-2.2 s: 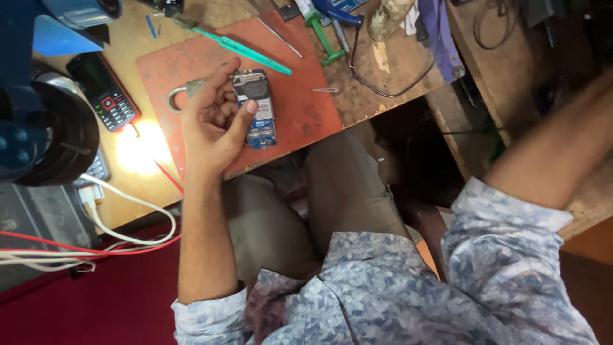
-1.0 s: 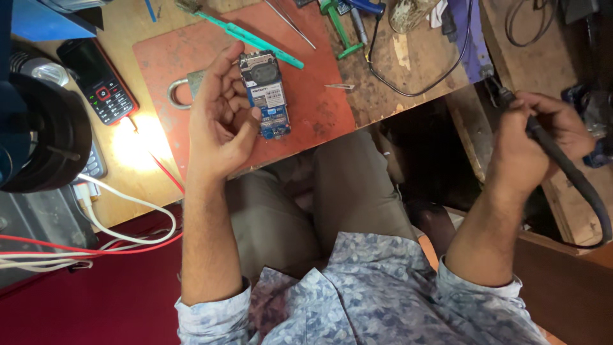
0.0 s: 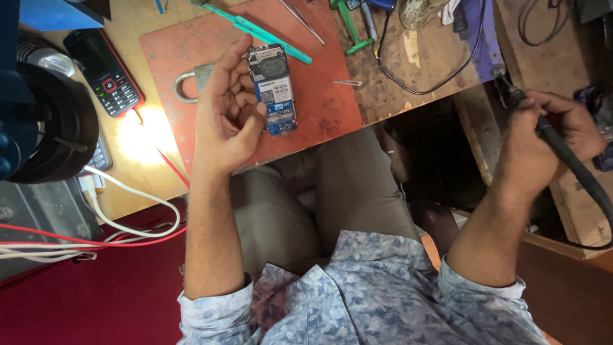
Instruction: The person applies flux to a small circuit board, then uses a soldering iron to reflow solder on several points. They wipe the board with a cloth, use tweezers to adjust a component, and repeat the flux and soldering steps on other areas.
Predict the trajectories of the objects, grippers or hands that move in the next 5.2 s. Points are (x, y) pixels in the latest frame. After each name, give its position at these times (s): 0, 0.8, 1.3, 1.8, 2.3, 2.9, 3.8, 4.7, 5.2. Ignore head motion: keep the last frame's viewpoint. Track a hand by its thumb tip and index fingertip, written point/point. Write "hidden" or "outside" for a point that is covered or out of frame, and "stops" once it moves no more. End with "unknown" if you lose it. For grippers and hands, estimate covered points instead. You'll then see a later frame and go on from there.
black soldering iron: (546, 130) (348, 154) (345, 150) (343, 150) (343, 150) (341, 153) stops
left hand: (263, 107)/(243, 43) (255, 117)/(241, 49) (255, 118)/(240, 47) (257, 117)/(241, 53) (260, 114)/(242, 56) (257, 116)/(241, 56) (257, 115)/(242, 54) (259, 112)/(244, 57) (259, 113)/(245, 58)
right hand: (532, 98)/(533, 98) (315, 151)/(304, 141) (310, 144)/(301, 134) (307, 147)/(297, 137) (307, 147)/(295, 135) (305, 151)/(294, 139) stops

